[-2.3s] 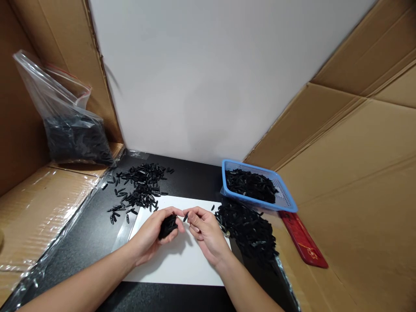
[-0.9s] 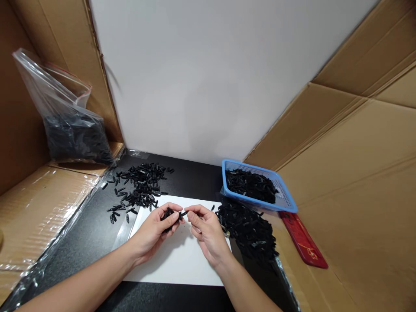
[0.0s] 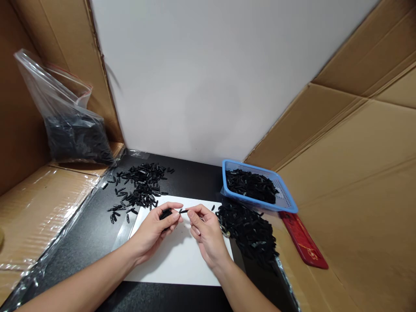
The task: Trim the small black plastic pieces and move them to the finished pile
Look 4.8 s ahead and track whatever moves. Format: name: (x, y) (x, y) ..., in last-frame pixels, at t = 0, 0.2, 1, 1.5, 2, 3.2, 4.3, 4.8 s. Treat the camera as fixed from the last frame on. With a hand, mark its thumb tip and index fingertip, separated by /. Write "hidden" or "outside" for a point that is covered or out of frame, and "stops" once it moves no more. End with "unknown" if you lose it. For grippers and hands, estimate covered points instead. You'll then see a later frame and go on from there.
handful of small black plastic pieces: (166, 216) (165, 216) (167, 218) (166, 218) (166, 218) (170, 226) (167, 222) (170, 229)
left hand: (182, 213)/(182, 207) (181, 212)/(182, 208) (185, 219)/(186, 213) (180, 211)/(183, 206) (181, 210)/(179, 217) (185, 212)/(180, 225) stops
right hand: (188, 210)/(189, 215) (188, 211)/(188, 210) (185, 211)/(186, 218) (188, 210)/(186, 213) (180, 215)/(180, 218) (184, 213)/(185, 219) (186, 218)/(182, 219) (188, 217)/(183, 218)

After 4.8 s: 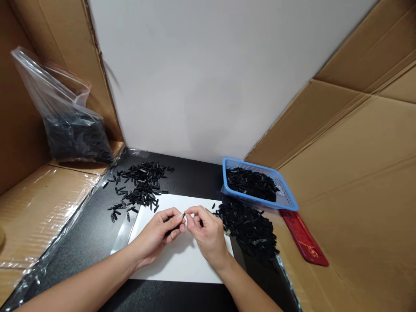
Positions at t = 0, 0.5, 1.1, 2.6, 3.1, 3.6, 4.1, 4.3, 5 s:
handful of small black plastic pieces: (170, 227) (170, 231) (168, 226) (168, 224) (168, 221) (166, 216) (167, 216) (168, 224) (169, 220)
left hand: (186, 213)/(181, 225) (186, 216)/(181, 229) (185, 213)/(179, 226) (178, 207)/(183, 206) (182, 208)/(180, 219) (183, 214)/(181, 211) (184, 215)/(181, 215) (180, 209)/(184, 207) (189, 218)/(178, 221)
right hand: (188, 215)/(183, 216) (198, 205)/(194, 209) (185, 211)/(182, 216) (188, 208)/(186, 214) (188, 208)/(189, 215) (191, 206)/(189, 210) (186, 208)/(188, 217) (188, 208)/(188, 215) (181, 213)/(184, 219)

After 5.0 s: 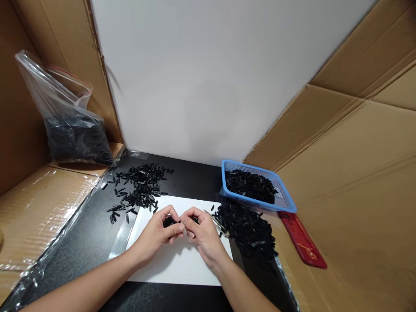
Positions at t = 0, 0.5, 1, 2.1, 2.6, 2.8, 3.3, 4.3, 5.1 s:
handful of small black plastic pieces: (169, 222) (165, 217) (164, 221) (162, 216) (162, 216) (161, 216) (162, 217) (166, 215) (168, 222)
small bunch of black plastic pieces: (194, 220) (196, 224) (198, 228) (201, 219) (200, 220) (200, 221) (201, 225) (199, 218) hidden
left hand: (188, 220)/(177, 222) (180, 209)/(177, 214) (181, 210)/(176, 218) (176, 202)/(172, 207) (175, 201)/(172, 206) (175, 201)/(172, 206) (175, 202)/(171, 207) (184, 215)/(177, 218) (181, 207)/(179, 216)
right hand: (181, 215)/(183, 220) (187, 210)/(185, 212) (189, 212)/(186, 211) (199, 207)/(190, 198) (195, 217)/(186, 201) (195, 216)/(185, 202) (195, 218)/(186, 203) (184, 211)/(183, 213) (192, 208)/(188, 205)

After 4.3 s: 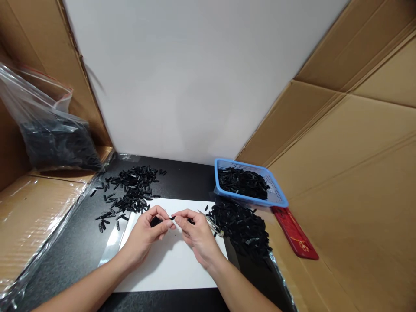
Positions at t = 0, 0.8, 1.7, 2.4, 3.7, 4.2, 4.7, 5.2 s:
handful of small black plastic pieces: (156, 222) (159, 228) (157, 230) (157, 228) (157, 214) (158, 205) (152, 202) (150, 199)
small bunch of black plastic pieces: (190, 222) hidden hidden (192, 234) (188, 190) stops
left hand: (175, 220)/(168, 224) (171, 212)/(170, 221) (169, 213)/(173, 216) (172, 217)/(173, 214) (171, 189)/(172, 206) (175, 201)/(173, 199) (168, 190)/(166, 195) (167, 189)/(163, 201)
right hand: (174, 216)/(174, 218) (182, 212)/(179, 210) (179, 213)/(183, 221) (180, 216)/(177, 213) (172, 184)/(170, 192) (175, 184)/(176, 192) (175, 184)/(170, 189) (173, 183)/(174, 194)

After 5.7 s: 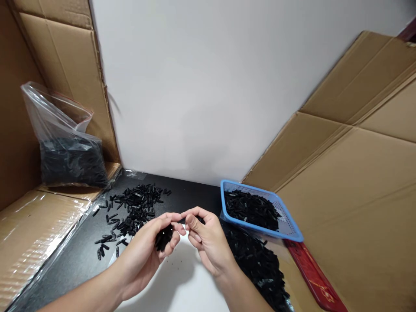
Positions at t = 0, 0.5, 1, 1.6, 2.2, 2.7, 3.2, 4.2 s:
handful of small black plastic pieces: (164, 237) (165, 239) (165, 247) (164, 243) (165, 246) (166, 249) (162, 240) (165, 246)
left hand: (175, 218)/(181, 218) (180, 216)/(181, 227) (182, 222)/(186, 225) (180, 216)/(177, 234) (182, 219)/(178, 236) (181, 224)/(181, 208) (179, 228)/(181, 220) (176, 242)/(175, 235)
right hand: (186, 213)/(184, 218) (190, 213)/(184, 215) (195, 205)/(193, 219) (184, 215)/(191, 225) (184, 215)/(185, 222) (183, 214)/(184, 224) (183, 215)/(186, 223) (241, 183)/(245, 192)

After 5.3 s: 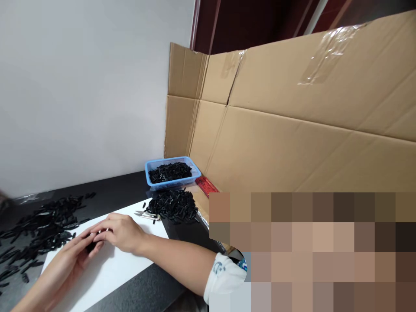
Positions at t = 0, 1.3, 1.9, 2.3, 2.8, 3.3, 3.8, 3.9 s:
handful of small black plastic pieces: (92, 244) (96, 269) (95, 270) (98, 261) (95, 262) (92, 263) stops
left hand: (102, 238)/(104, 225) (106, 245)/(110, 255) (103, 244)/(110, 259) (105, 253)/(109, 247) (103, 247)/(106, 247) (104, 246)/(106, 255) (105, 249)/(102, 263) (105, 249)/(103, 263)
right hand: (93, 237)/(90, 235) (109, 244)/(112, 238) (110, 246)/(114, 243) (132, 232)/(131, 235) (109, 251)/(109, 250) (113, 247)/(109, 250) stops

